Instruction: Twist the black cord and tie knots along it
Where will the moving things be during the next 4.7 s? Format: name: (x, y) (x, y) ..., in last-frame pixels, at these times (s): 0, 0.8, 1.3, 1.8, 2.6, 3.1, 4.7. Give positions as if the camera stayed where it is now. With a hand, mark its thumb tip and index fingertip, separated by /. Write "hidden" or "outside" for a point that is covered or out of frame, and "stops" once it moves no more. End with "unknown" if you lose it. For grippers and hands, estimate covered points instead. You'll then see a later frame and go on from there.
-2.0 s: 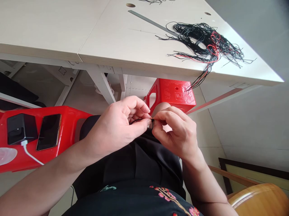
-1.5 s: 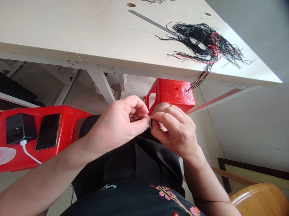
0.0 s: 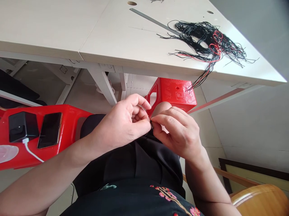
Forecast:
black knotted cord: (151, 122) (155, 114) (155, 114) (154, 113) (155, 110) (151, 110) (149, 119)
left hand: (148, 123)/(149, 112) (155, 116)/(152, 108) (153, 116)/(156, 108) (152, 114)/(159, 111) (153, 111)/(149, 111) (149, 109)/(148, 114) (145, 115)/(147, 122)
right hand: (156, 121)/(154, 126) (154, 119)/(157, 118) (158, 117)/(156, 119) (157, 114)/(155, 120) (156, 113)/(154, 115) (163, 113)/(158, 104) (151, 119)/(153, 126)

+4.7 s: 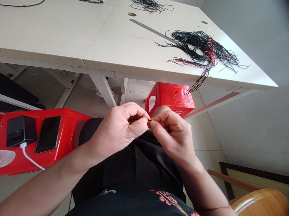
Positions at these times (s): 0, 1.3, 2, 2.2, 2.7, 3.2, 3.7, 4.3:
black knotted cord: (149, 123) (151, 118) (150, 120) (151, 120) (151, 121) (152, 120) (150, 122) (147, 121)
left hand: (145, 119)/(147, 126) (147, 118)/(152, 118) (146, 118)/(145, 128) (148, 120)/(147, 128) (147, 118)/(146, 129) (150, 122)/(149, 129) (148, 121)/(146, 129) (149, 123)/(146, 122)

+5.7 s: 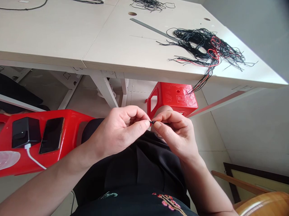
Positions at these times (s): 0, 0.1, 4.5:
left hand: (148, 123)/(148, 127) (149, 122)/(148, 128) (156, 206)/(142, 131)

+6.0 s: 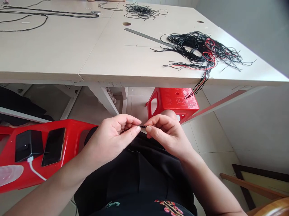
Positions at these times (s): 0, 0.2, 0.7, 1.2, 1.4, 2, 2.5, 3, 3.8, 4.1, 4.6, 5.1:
black knotted cord: (143, 127) (143, 129) (144, 129) (145, 131) (146, 133) (148, 133) (147, 136) (150, 139) (145, 136) (146, 136) (146, 134) (148, 132)
left hand: (142, 127)/(140, 125) (140, 127)/(139, 132) (142, 130)/(141, 134) (142, 133)/(141, 137) (142, 135)/(142, 139) (145, 135)/(144, 140) (146, 136)/(142, 145) (149, 139)/(146, 147) (142, 138)/(141, 142) (142, 137)/(141, 137) (144, 136)/(142, 130) (142, 132)/(146, 136)
right hand: (145, 128)/(146, 131) (145, 130)/(146, 133) (145, 130)/(147, 133) (151, 130)/(147, 133) (152, 130)/(148, 136) (154, 131)/(151, 134) (151, 134)/(150, 135) (157, 136)/(154, 145) (144, 136)/(146, 144) (153, 131)/(150, 139) (147, 135)/(147, 140) (152, 129)/(152, 137)

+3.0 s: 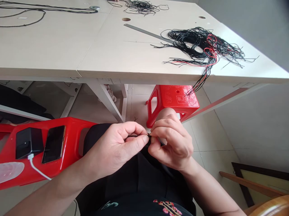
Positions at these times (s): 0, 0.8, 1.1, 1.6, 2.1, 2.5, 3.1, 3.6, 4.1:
black knotted cord: (149, 136) (143, 133) (144, 133) (144, 131) (147, 129) (145, 130) (146, 130) (148, 129) (145, 126)
left hand: (148, 136)/(145, 144) (141, 136)/(139, 139) (141, 134)/(139, 134) (143, 133)/(141, 127) (140, 129)/(145, 133) (140, 128)/(144, 137) (141, 129)/(146, 136) (145, 128)/(144, 129) (138, 130)/(141, 132)
right hand: (155, 133)/(152, 142) (142, 133)/(144, 141) (151, 128)/(148, 136) (146, 132)/(146, 137) (151, 126)/(150, 134) (146, 131)/(147, 136) (147, 133)/(147, 138) (150, 129)/(150, 133) (151, 127)/(148, 131)

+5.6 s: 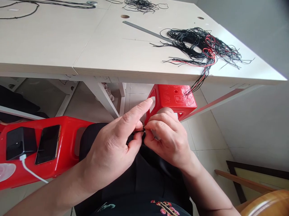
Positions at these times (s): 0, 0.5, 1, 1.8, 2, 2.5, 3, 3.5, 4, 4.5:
black knotted cord: (144, 129) (145, 129) (144, 130) (145, 132) (144, 128) (143, 128) (137, 125) (143, 123) (146, 124) (144, 125)
left hand: (137, 133)/(154, 101) (141, 131)/(140, 99) (141, 131)/(139, 111) (141, 133)/(140, 122) (142, 130)/(139, 117) (144, 121)/(142, 115) (138, 115)/(128, 111) (145, 117)/(138, 114) (143, 123)/(145, 123) (143, 126)/(141, 120)
right hand: (150, 128)/(148, 134) (150, 129)/(151, 135) (151, 128)/(148, 135) (149, 128)/(145, 132) (152, 127)/(149, 126) (147, 129)/(143, 132) (143, 130)/(144, 131) (145, 127)/(144, 127) (148, 126)/(148, 130) (147, 128)/(146, 135)

